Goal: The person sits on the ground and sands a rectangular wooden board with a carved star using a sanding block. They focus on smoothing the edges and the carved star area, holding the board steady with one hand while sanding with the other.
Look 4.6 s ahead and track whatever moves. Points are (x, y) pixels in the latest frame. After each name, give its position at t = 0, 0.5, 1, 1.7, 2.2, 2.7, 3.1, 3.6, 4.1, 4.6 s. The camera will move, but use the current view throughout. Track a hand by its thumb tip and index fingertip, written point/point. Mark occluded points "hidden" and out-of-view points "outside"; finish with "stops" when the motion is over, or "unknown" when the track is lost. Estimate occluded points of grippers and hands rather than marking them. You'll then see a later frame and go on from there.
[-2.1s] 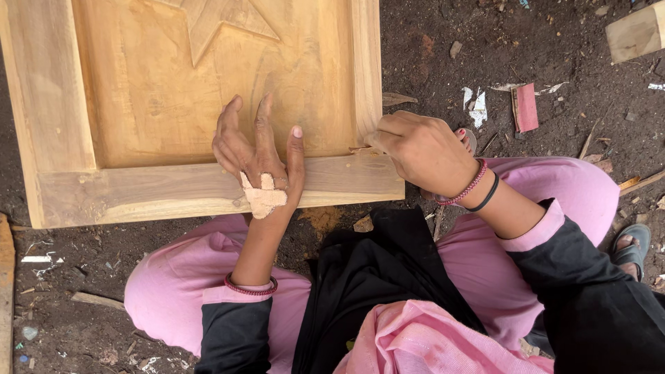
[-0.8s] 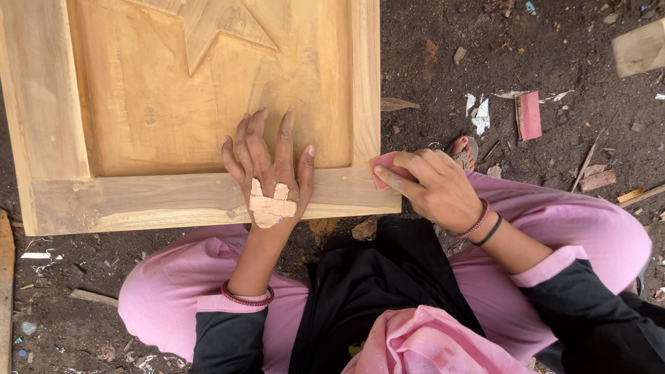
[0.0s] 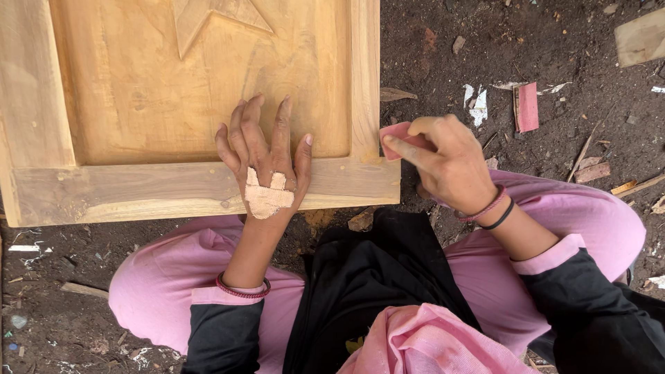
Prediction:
small reddish-pink sandpaper piece: (398, 140) (382, 156) (381, 147) (373, 140) (388, 142) (364, 159) (358, 155) (353, 151) (364, 140) (358, 141)
right hand: (406, 155)/(383, 146) (401, 167)/(372, 155) (393, 166)/(367, 154) (384, 156)/(364, 141) (402, 147)/(382, 134) (382, 172)/(362, 154) (364, 164)/(355, 152) (348, 169)/(339, 155) (364, 151)/(354, 140) (364, 154)/(347, 137)

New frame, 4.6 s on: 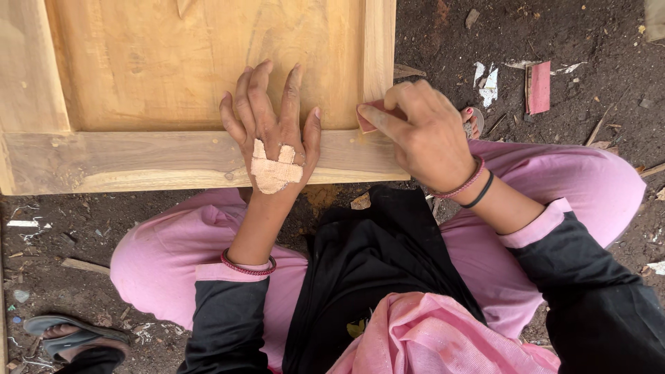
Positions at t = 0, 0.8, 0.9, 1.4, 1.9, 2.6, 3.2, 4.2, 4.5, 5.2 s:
small reddish-pink sandpaper piece: (374, 115) (379, 123) (389, 111) (380, 137) (382, 127) (399, 123) (404, 126) (394, 129) (404, 124) (405, 118)
right hand: (380, 130)/(363, 110) (381, 138)/(372, 133) (388, 113)/(380, 110) (380, 146)/(376, 142) (386, 146)/(374, 138) (408, 126)/(388, 122) (410, 129)/(394, 128) (408, 140)/(383, 127) (416, 125)/(399, 122) (425, 119)/(400, 111)

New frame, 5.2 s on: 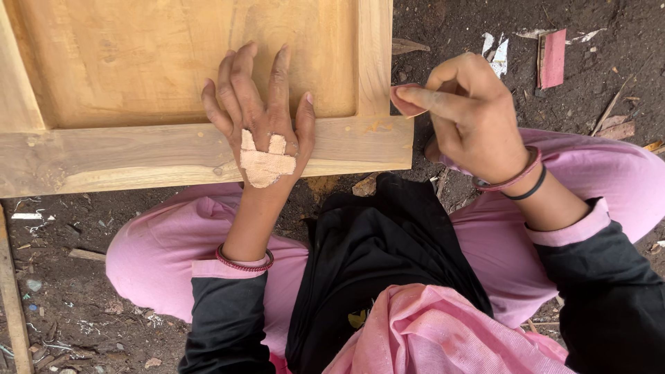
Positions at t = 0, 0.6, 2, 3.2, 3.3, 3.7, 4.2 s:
small reddish-pink sandpaper piece: (407, 100) (401, 106) (379, 135) (395, 108) (384, 133) (391, 87) (381, 95)
right hand: (429, 101)/(401, 92) (419, 114)/(386, 125) (385, 145)/(377, 131) (411, 118)/(393, 105) (397, 147)/(383, 135) (403, 96)/(383, 82) (384, 104)/(380, 93)

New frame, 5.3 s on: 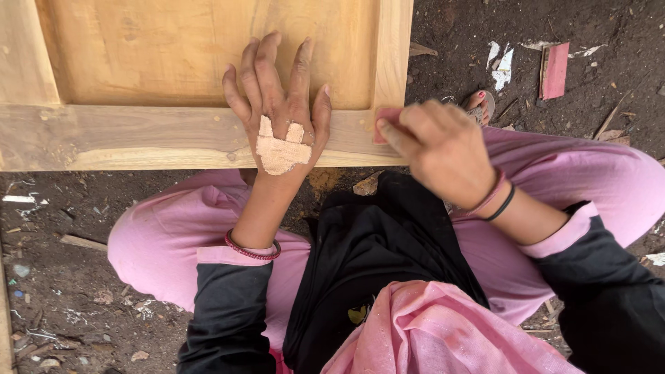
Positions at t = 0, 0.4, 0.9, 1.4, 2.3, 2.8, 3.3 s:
small reddish-pink sandpaper piece: (389, 124) (391, 126) (408, 110) (406, 122) (385, 116) (399, 78) (386, 85)
left hand: (324, 89)/(303, 40) (325, 90)/(304, 40) (324, 88)/(303, 40) (323, 90)/(304, 40) (326, 67)/(307, 10) (303, 52)/outside (304, 42)/outside
right hand: (385, 132)/(385, 123) (402, 133)/(390, 120) (410, 118)/(400, 113) (412, 130)/(403, 125) (395, 140)/(376, 115) (420, 85)/(401, 81) (399, 84)/(382, 80)

